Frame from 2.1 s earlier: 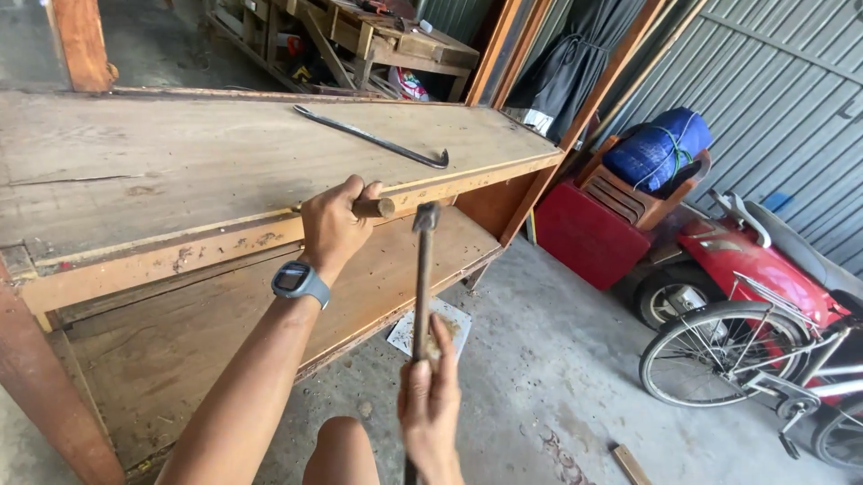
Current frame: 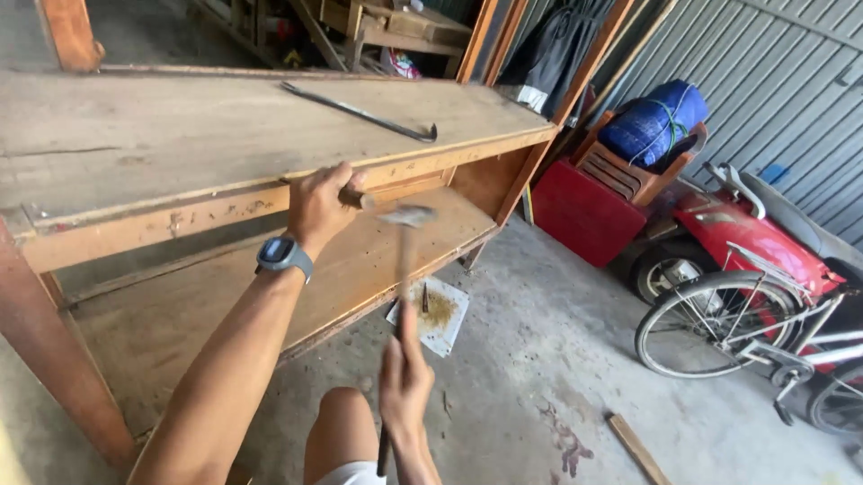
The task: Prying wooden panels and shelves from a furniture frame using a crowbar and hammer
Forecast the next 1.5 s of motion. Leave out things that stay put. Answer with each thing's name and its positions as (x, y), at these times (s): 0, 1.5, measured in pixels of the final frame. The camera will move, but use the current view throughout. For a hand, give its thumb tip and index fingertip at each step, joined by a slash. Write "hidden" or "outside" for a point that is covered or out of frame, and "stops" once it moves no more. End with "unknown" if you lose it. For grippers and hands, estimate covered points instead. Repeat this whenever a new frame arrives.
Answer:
long-handled hammer: (403, 323) (392, 383)
right hand: (397, 337)/(415, 301) (419, 353)/(401, 366)

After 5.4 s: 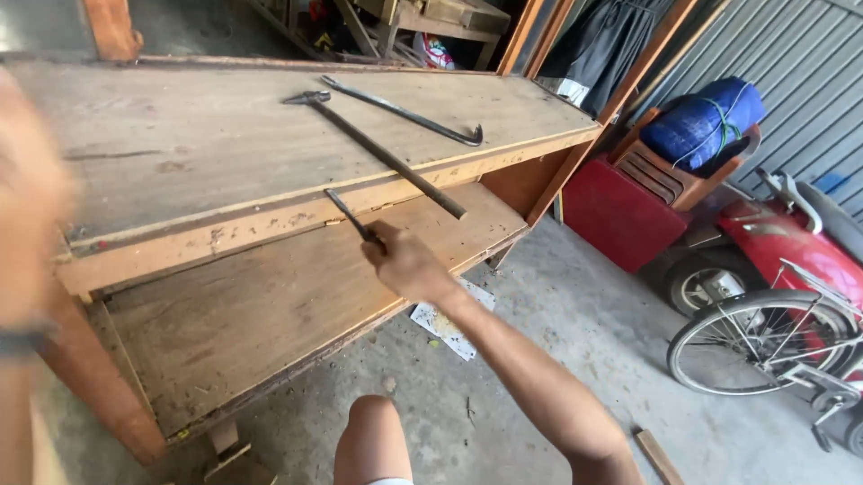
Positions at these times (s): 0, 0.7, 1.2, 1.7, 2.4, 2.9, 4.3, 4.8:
long-handled hammer: (382, 154) (382, 154) (382, 154) (382, 154) (437, 180) (510, 339) (414, 360) (468, 436)
wooden-handled chisel: (371, 238) (402, 224) (370, 235) (365, 241) (370, 241) (411, 254) (392, 237) (390, 239)
right hand: (367, 248)/(361, 240) (415, 241)/(393, 223) (379, 250)/(358, 234) (389, 247)/(371, 209) (440, 212)/(427, 209) (509, 360)/(471, 343) (413, 374)/(393, 385) (423, 412)/(405, 404)

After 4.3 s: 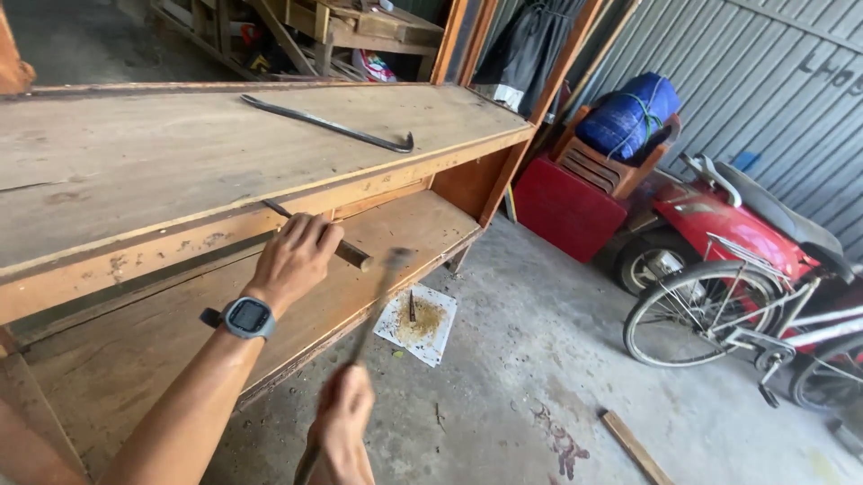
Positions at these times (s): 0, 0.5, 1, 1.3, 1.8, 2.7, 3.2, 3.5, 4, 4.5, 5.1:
long-handled hammer: (355, 357) (418, 426) (318, 385) (334, 351) (350, 160) (333, 152) stops
wooden-handled chisel: (320, 236) (317, 239) (310, 239) (302, 237) (310, 230) stops
dark metal crowbar: (330, 127) (330, 127) (330, 127) (330, 127) (330, 127) (346, 115) (359, 257) (314, 287) (268, 245) (267, 270) (271, 282)
left hand: (325, 232)/(333, 225) (322, 231)/(328, 225) (312, 233)/(320, 234) (305, 231)/(313, 232) (215, 235)/(187, 169) (205, 248)/(153, 176) (267, 273)/(309, 266) (291, 248)/(328, 240) (283, 221)/(307, 230) (280, 243)/(301, 249) (294, 247)/(304, 255)
right hand: (357, 371)/(337, 386) (374, 409)/(356, 405) (329, 375)/(307, 380) (340, 353)/(316, 374) (347, 170)/(361, 176) (367, 122)/(371, 128) (438, 282)/(423, 261) (393, 315)/(361, 293) (339, 273)/(333, 247) (334, 327)/(315, 287) (336, 340)/(314, 304)

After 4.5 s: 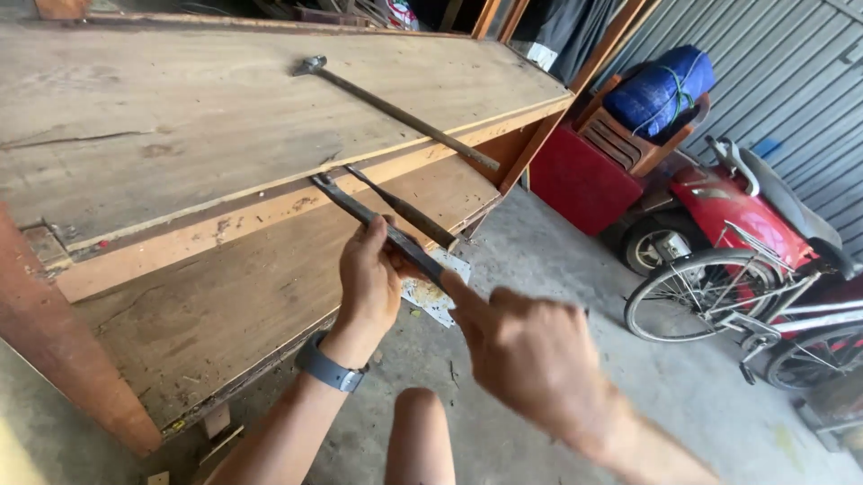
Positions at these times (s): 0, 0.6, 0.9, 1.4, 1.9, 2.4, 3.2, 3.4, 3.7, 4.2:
long-handled hammer: (402, 116) (402, 116) (402, 116) (402, 116) (402, 116) (402, 116) (402, 116) (402, 116) (402, 116) (435, 137)
dark metal crowbar: (411, 251) (411, 263) (400, 247) (397, 281) (412, 290) (512, 273) (444, 326) (425, 312) (421, 171) (383, 89)
left hand: (377, 213)/(397, 220) (384, 216)/(395, 225) (379, 208)/(397, 226) (382, 221)/(391, 236) (379, 223)/(386, 233) (427, 197)/(436, 217) (418, 289)/(385, 253) (464, 235)/(434, 238) (441, 127)/(419, 136) (422, 21)/(367, 86)
right hand: (461, 306)/(440, 266) (465, 319)/(442, 283) (456, 308)/(431, 274) (441, 348)/(437, 316) (453, 369)/(452, 339) (604, 312)/(595, 291) (472, 280)/(478, 267) (517, 283)/(489, 238) (506, 124)/(518, 85) (441, 147)/(451, 154)

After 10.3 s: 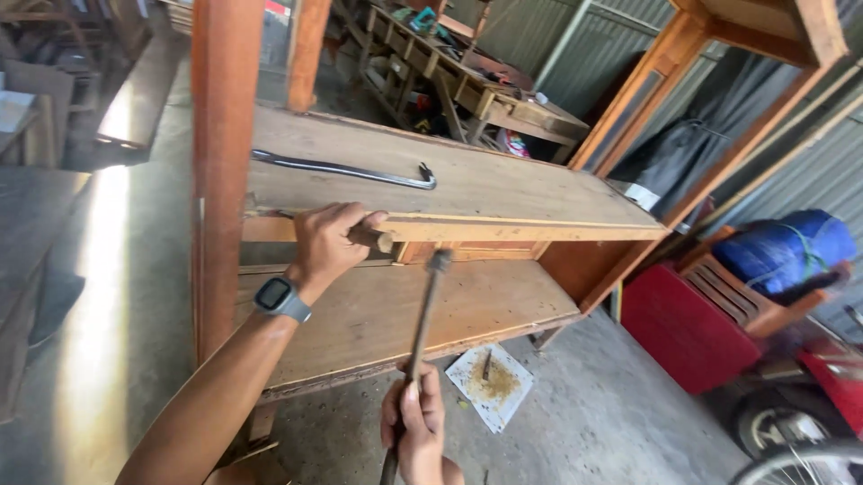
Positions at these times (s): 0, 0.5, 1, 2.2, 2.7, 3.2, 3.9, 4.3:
long-handled hammer: (417, 357) (425, 409) (352, 365) (350, 395) (398, 424) (344, 383) (420, 237) (423, 236)
wooden-handled chisel: (348, 230) (340, 240) (331, 245) (325, 247) (328, 246) (322, 257) (312, 256) (307, 259)
left hand: (379, 210)/(361, 229) (380, 226)/(356, 241) (374, 235)/(360, 248) (359, 233)/(342, 255) (362, 237)/(343, 258) (357, 235)/(347, 253) (385, 299)/(355, 316) (373, 314)/(341, 328)
right hand: (406, 387)/(399, 372) (428, 418)/(409, 409) (338, 374)/(333, 381) (370, 403)/(362, 412) (386, 420)/(373, 424) (335, 380)/(329, 378) (401, 213)/(412, 204) (403, 216)/(412, 210)

